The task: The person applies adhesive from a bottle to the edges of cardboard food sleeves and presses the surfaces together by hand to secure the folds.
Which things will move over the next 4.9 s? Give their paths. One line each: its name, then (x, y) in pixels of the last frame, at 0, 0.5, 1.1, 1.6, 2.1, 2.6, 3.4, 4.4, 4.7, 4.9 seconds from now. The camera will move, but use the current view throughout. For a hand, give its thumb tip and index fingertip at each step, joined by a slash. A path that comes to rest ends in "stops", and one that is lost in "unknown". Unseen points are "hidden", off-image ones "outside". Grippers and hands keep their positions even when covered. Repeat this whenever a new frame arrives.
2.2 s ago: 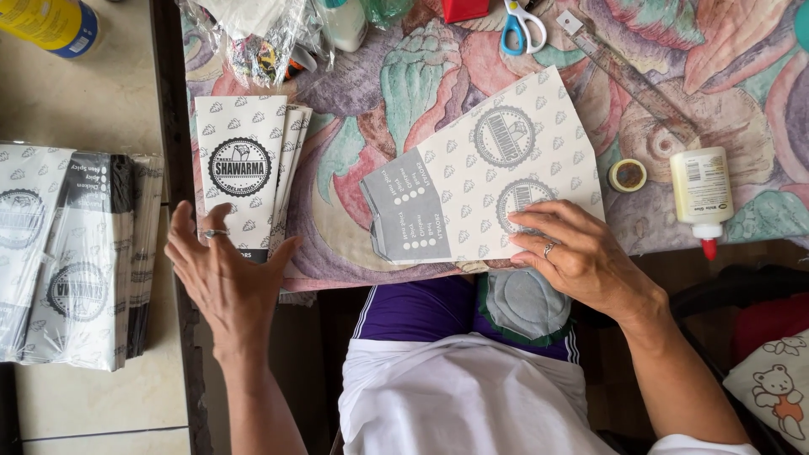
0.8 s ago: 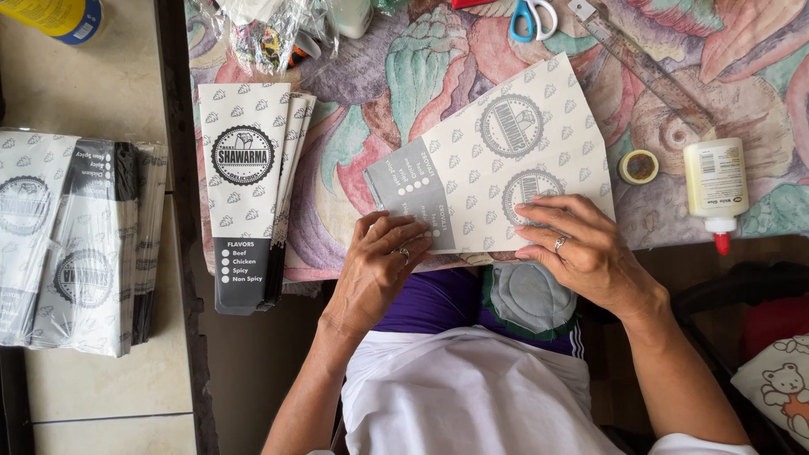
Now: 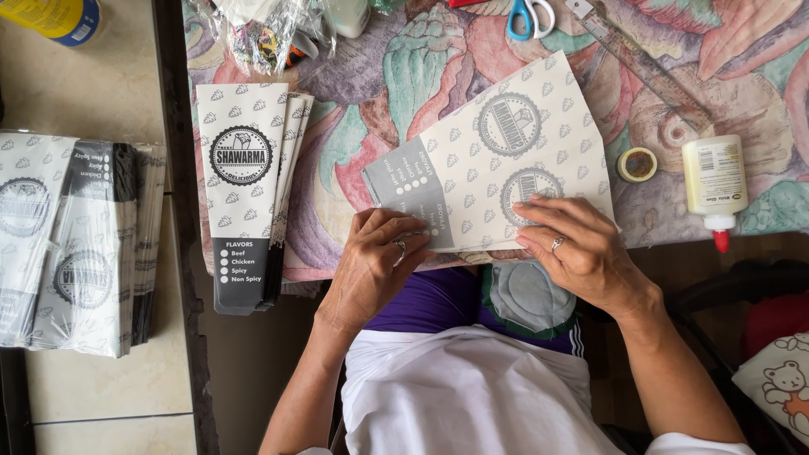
left hand: (432, 249)/(428, 241) (431, 238)/(426, 237) (431, 239)/(426, 235) (402, 238)/(402, 235) (401, 240)/(401, 240) (406, 252)/(395, 235) (409, 257)/(400, 246) (407, 230)/(396, 240) stops
right hand: (518, 233)/(521, 233) (517, 229)/(524, 234) (453, 240)/(453, 237) (456, 240)/(459, 238) (457, 242)/(455, 239) (455, 244)/(457, 245) (457, 237)/(464, 242) (457, 229)/(464, 233) stops

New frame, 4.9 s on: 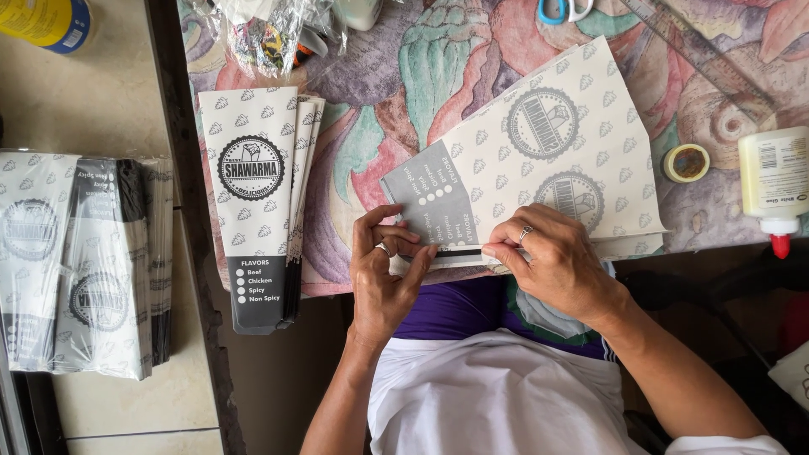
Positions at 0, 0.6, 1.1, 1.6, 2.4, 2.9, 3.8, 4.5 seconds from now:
left hand: (433, 243)/(421, 253) (423, 242)/(444, 246) (438, 289)/(477, 258) (434, 284)/(493, 257) (438, 272)/(538, 257) (441, 272)/(544, 251) (440, 274)/(545, 252) (446, 276)/(540, 253)
right hand: (486, 240)/(495, 248) (488, 241)/(497, 248) (524, 246)/(533, 252) (527, 243)/(541, 247) (577, 244)/(589, 246) (566, 243)/(581, 242) (602, 241)/(632, 242) (679, 211)/(677, 209)

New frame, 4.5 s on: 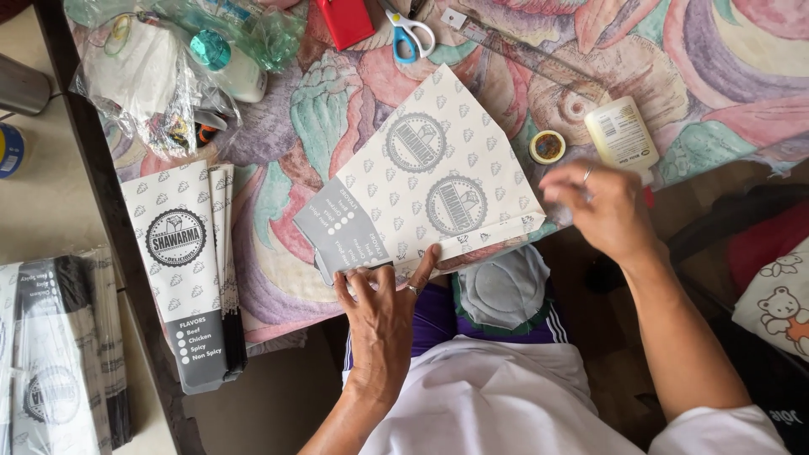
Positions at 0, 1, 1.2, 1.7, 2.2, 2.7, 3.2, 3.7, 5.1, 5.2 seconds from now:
printed shawarma food sleeve: (425, 185) (420, 186) (417, 185) (417, 187) (418, 184) (412, 188) (401, 193) stops
small yellow tape roll: (547, 147) (446, 249) (535, 215) (508, 225) (400, 262) (382, 264) hidden hidden (278, 272) (278, 272)
left hand: (372, 292)/(437, 249) (375, 289)/(437, 248) (371, 290)/(437, 247) (375, 292)/(436, 248) (387, 292)/(392, 261) (391, 280)/(390, 256) (412, 271)/(402, 260) (399, 269)/(396, 267) (338, 270)/(343, 274) (343, 261)/(349, 261)
right hand: (546, 186)/(545, 185) (446, 260)/(444, 246) (534, 226)/(537, 215) (508, 238)/(508, 225) (394, 277)/(386, 260) (369, 270)/(356, 241) (422, 264)/(423, 265) (423, 262)/(421, 260) (413, 259)/(414, 253) (417, 253)/(417, 251)

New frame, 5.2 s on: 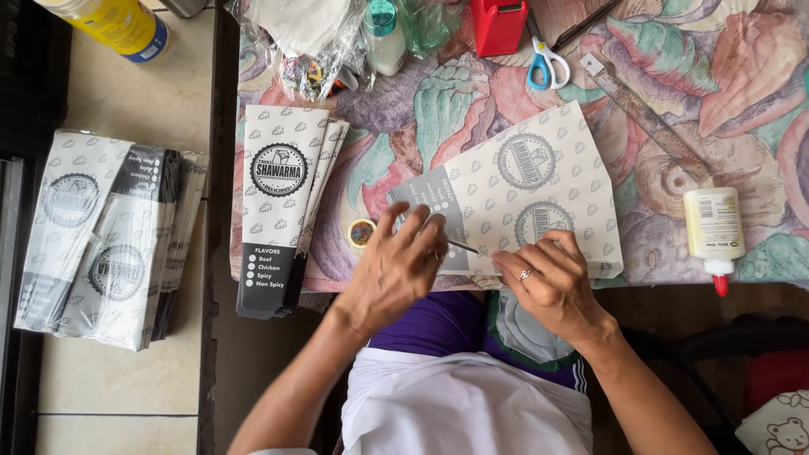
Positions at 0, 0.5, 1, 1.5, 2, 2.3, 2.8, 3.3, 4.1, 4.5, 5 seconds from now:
printed shawarma food sleeve: (511, 202) (554, 159) (504, 194) (502, 200) (507, 226) (508, 230) (509, 231) (509, 225) stops
left hand: (429, 243)/(436, 244) (483, 280)/(475, 262) (488, 280)/(469, 241) (485, 276)/(465, 237) (482, 274)/(466, 236) (467, 270)/(465, 249) (436, 231)/(434, 236) (437, 232)/(437, 235) (434, 222)/(441, 227) (442, 227)/(436, 236) (447, 228)/(446, 234)
right hand: (495, 259)/(497, 257) (601, 192)/(602, 199) (484, 233)/(498, 254) (499, 138)/(496, 125) (502, 225)/(496, 226) (483, 243)/(488, 244) (497, 247)/(493, 247) (565, 255)/(563, 254) (568, 257)/(564, 258) (570, 252)/(564, 253) (578, 258)/(571, 256)

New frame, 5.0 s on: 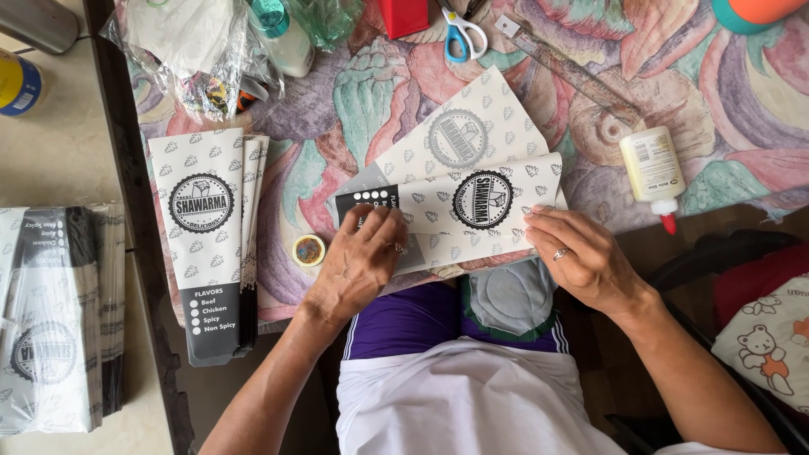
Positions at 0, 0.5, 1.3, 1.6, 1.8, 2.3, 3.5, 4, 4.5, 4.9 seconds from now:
printed shawarma food sleeve: (454, 207) (457, 213) (432, 209) (449, 215) (440, 210) (446, 205) (454, 214) (449, 219) (454, 208) (456, 206)
small yellow tape roll: (308, 250) (308, 250) (393, 214) (423, 201) (443, 192) (401, 178) (417, 182) (390, 185) (363, 188) (344, 190)
left hand: (395, 228)/(396, 234) (425, 253)/(425, 230) (472, 287)/(466, 254) (459, 280)/(439, 237) (462, 272)/(456, 226) (460, 272)/(462, 222) (468, 295)/(469, 228) (459, 287)/(467, 239) (441, 286)/(460, 230) (440, 286)/(455, 236)
right hand: (531, 232)/(523, 231) (513, 256)/(503, 237) (271, 270)/(270, 286) (393, 224)/(383, 221) (439, 224)/(434, 209) (397, 195)/(393, 181) (415, 205)/(407, 188) (417, 207)/(418, 206) (364, 202)/(361, 195) (343, 206)/(339, 194)

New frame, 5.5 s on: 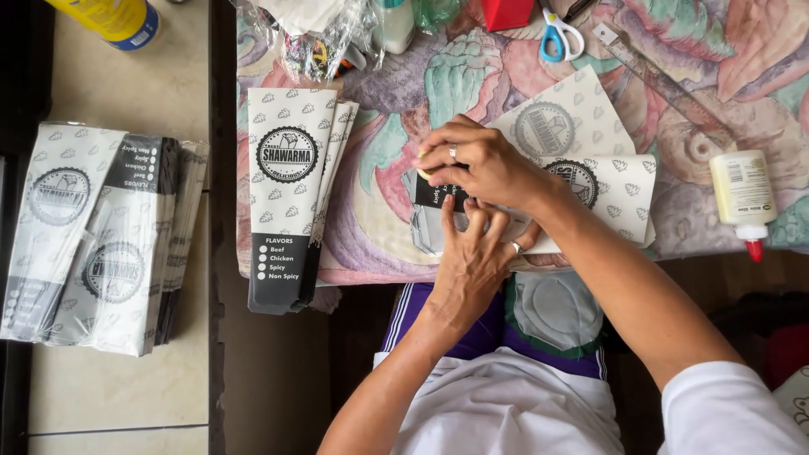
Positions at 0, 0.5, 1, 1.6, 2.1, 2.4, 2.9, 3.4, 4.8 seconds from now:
printed shawarma food sleeve: (538, 195) (534, 195) (536, 196) (533, 196) (533, 198) (539, 200) (506, 184) (298, 192) (304, 203)
small yellow tape roll: (425, 169) (620, 165) (418, 185) (609, 162) (469, 177) (666, 169) (668, 169) (687, 161) (687, 161)
left hand: (500, 262)/(528, 227) (501, 254)/(547, 212) (503, 273)/(529, 232) (501, 277)/(542, 218) (527, 287)/(542, 217) (505, 225)/(547, 209) (473, 189)/(532, 166) (333, 234)/(266, 224) (466, 254)/(443, 218)
right hand: (424, 181)/(421, 169) (623, 177)/(620, 164) (415, 198)/(411, 187) (604, 176)/(604, 163) (471, 188)/(464, 179) (660, 174)/(658, 160) (660, 180)/(671, 157) (641, 190)/(640, 184) (567, 246)/(562, 241)

